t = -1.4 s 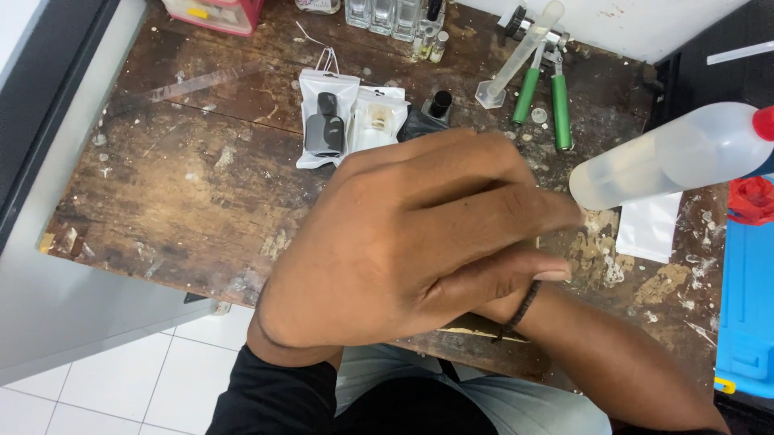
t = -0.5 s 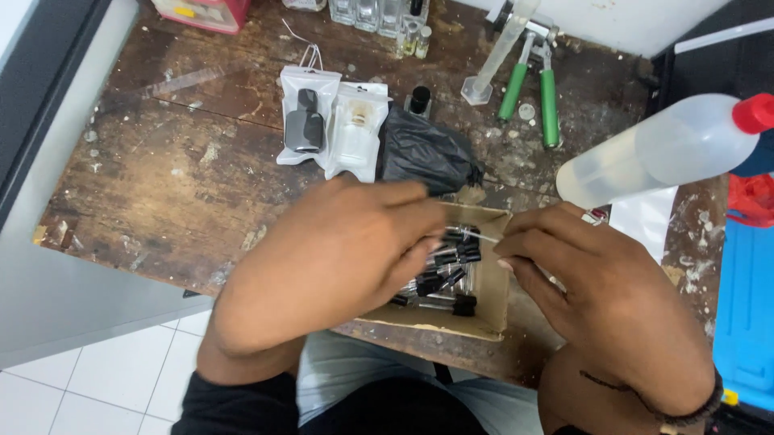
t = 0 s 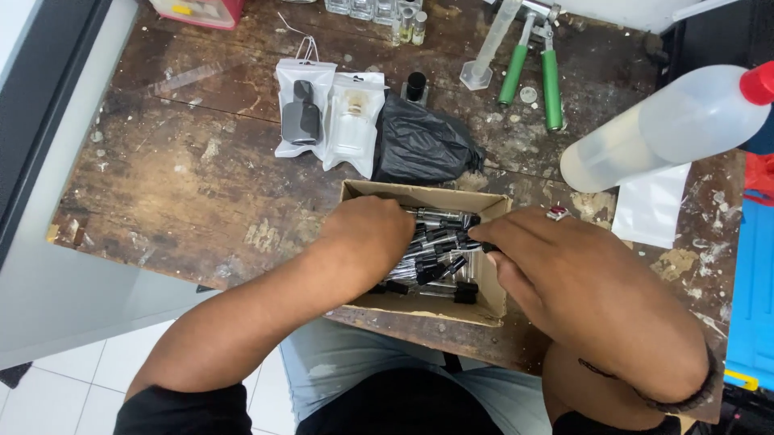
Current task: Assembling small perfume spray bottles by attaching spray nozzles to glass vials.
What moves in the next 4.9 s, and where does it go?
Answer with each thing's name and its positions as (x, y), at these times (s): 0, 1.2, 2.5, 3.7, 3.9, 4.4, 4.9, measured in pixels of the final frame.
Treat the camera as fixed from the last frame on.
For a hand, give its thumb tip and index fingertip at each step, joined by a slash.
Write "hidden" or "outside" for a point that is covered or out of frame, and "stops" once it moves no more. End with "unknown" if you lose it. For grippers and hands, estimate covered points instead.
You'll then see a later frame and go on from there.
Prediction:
black spray nozzle with dip tube: (484, 247) (486, 251) (470, 246) (480, 243) (483, 246) (514, 237) (528, 248)
left hand: (376, 235)/(386, 246) (367, 261)/(368, 273) (379, 279)/(383, 291) (400, 235)/(405, 236) (399, 232)/(408, 232) (431, 263)/(444, 258) (458, 242)/(476, 230)
right hand: (496, 266)/(474, 231) (494, 272)/(480, 238) (485, 271)/(460, 233) (494, 272)/(475, 232) (499, 276)/(478, 232) (524, 252)/(513, 229) (549, 268)/(527, 235)

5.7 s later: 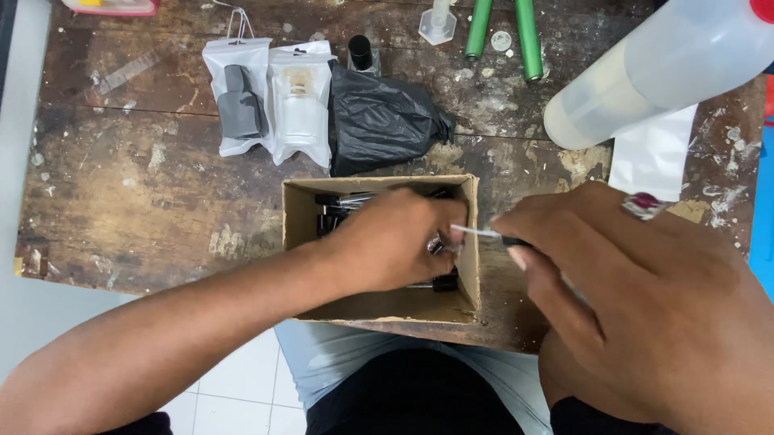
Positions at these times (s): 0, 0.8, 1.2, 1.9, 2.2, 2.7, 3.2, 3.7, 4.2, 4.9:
black spray nozzle with dip tube: (504, 238) (443, 253) (465, 225) (374, 200) (391, 193) (403, 203) (411, 206) (400, 222) (373, 258) hidden
small clear glass vial: (438, 244) (382, 254) (380, 219) (325, 192) (331, 189) (344, 200) (353, 208) (367, 220) (348, 259) hidden
left hand: (443, 268)/(456, 249) (396, 269)/(404, 245) (396, 237)/(408, 223) (349, 212)/(345, 181) (357, 206)/(353, 186) (370, 214)/(370, 201) (373, 218)/(372, 214) (338, 199)/(333, 177) (270, 156)/(271, 154) (282, 159)/(283, 156)
right hand: (525, 257)/(499, 227) (475, 290)/(444, 263) (495, 249)/(479, 237) (381, 216)/(379, 193) (410, 192)/(409, 167) (395, 223)/(408, 176) (397, 218)/(400, 193) (394, 239)/(393, 213) (372, 269)/(375, 253) (355, 235)/(359, 228)

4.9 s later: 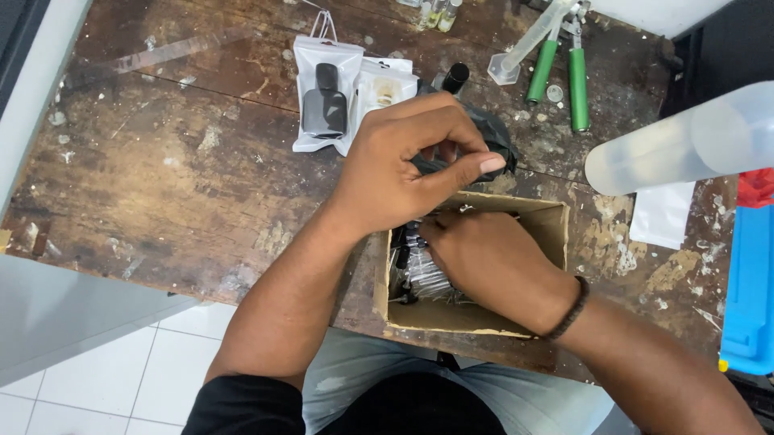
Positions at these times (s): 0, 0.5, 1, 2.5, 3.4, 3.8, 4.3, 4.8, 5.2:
black spray nozzle with dip tube: hidden (502, 250) (570, 247) (533, 257) (515, 262) (516, 253) (460, 271) hidden hidden
left hand: (490, 162)/(485, 160) (500, 171)/(489, 170) (479, 247)/(467, 253) (482, 255)/(511, 243) (484, 259)/(506, 254) (484, 256)/(509, 253) (505, 234)/(507, 216) (573, 239)/(609, 189) (572, 257)/(587, 228)
right hand: (436, 247)/(439, 240) (513, 265)/(504, 243) (569, 257)/(571, 242) (531, 272)/(530, 259) (523, 265)/(522, 276) (524, 249)/(528, 287) (461, 280)/(460, 266) (479, 235)/(473, 245) (435, 238)/(446, 244)

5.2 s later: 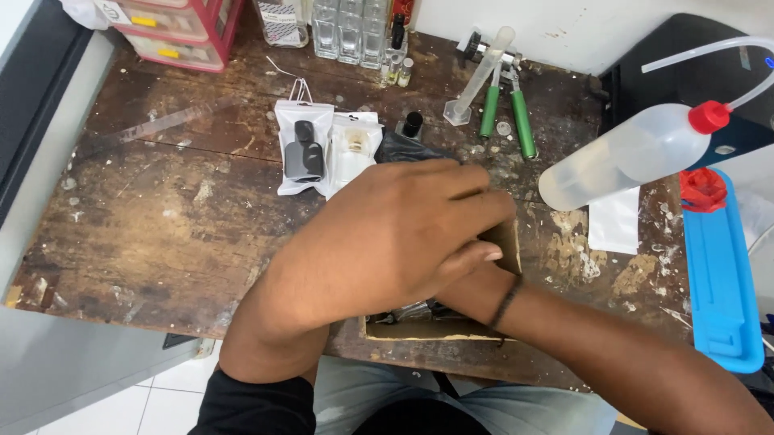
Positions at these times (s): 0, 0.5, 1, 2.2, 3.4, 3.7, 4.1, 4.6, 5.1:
black spray nozzle with dip tube: hidden (482, 220) (482, 179) (489, 208) (476, 221) (467, 226) (494, 230) (486, 232) (486, 225)
left hand: (494, 252)/(498, 227) (478, 243)/(508, 206) (463, 182)/(493, 167) (474, 213)/(497, 199) (460, 228)/(488, 211) (455, 235)/(479, 214) (494, 241)/(509, 222) (488, 242)/(502, 222) (492, 239)/(500, 214)
right hand: (407, 258)/(418, 263) (508, 216)/(502, 209) (435, 262)/(427, 254) (465, 253)/(470, 268) (470, 264)/(474, 274) (513, 293)/(456, 257) (600, 230)/(608, 220) (595, 245)/(611, 226) (587, 229)/(601, 214)

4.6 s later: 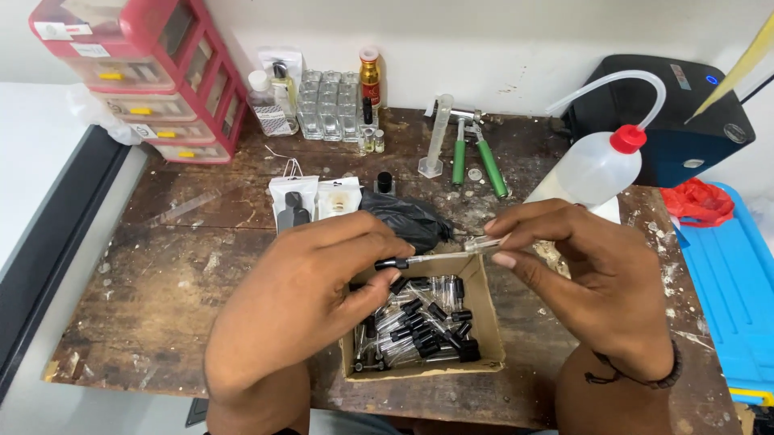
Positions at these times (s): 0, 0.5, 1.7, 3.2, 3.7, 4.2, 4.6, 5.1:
black spray nozzle with dip tube: (395, 263) (397, 258) (412, 250) hidden hidden hidden hidden hidden
small clear glass vial: (484, 243) (481, 237) (444, 246) hidden hidden hidden hidden hidden
small clear glass vial: hidden hidden hidden hidden hidden hidden (424, 275) (400, 227)
left hand: (396, 271)/(410, 253) (401, 268)/(410, 247) (408, 255)/(425, 247) (433, 289)/(445, 271) (414, 277)/(423, 244) (409, 291)/(412, 262) (412, 295)/(406, 276) (423, 239)/(406, 228)
right hand: (498, 264)/(503, 245) (492, 251)/(500, 237) (460, 241)/(430, 244) (414, 317)/(399, 320) (443, 289)/(417, 293) (431, 289)/(440, 316) (461, 281)/(442, 268) (433, 252)/(435, 235)

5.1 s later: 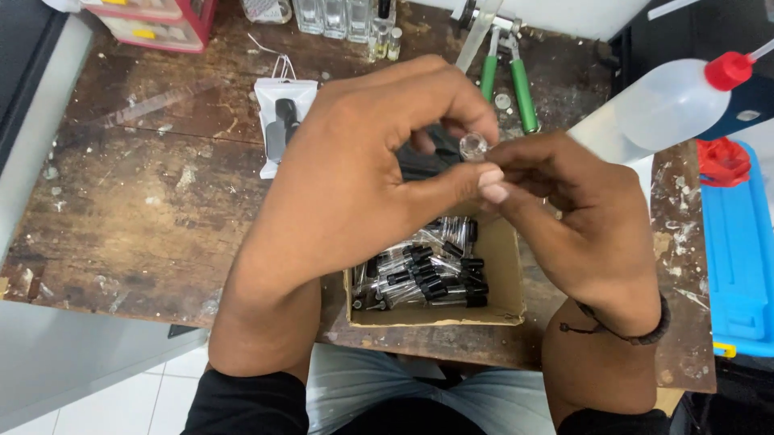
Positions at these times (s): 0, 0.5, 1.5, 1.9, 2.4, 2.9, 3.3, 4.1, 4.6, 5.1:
small clear glass vial: (473, 149) (470, 150) (515, 165) (504, 121) (474, 136) (478, 164) (478, 170) (411, 231) hidden hidden
black spray nozzle with dip tube: hidden hidden (535, 169) (545, 134) (613, 151) (523, 164) (517, 168) (443, 230) hidden hidden
left hand: (500, 168)/(488, 150) (494, 170)/(479, 132) (526, 189)/(537, 167) (514, 150)/(524, 105) (489, 161)/(497, 129) (496, 183)/(503, 152) (488, 193)/(497, 160) (482, 176)/(481, 132) (492, 184)/(486, 144) (488, 180)/(484, 146)
right hand: (484, 187)/(489, 165) (365, 253)/(346, 251) (536, 171)/(538, 126) (550, 153)/(556, 116) (613, 152)/(602, 127) (529, 166)/(536, 165) (532, 165)/(526, 175) (429, 244)/(426, 229) (408, 272)/(408, 275) (454, 240)/(454, 252)

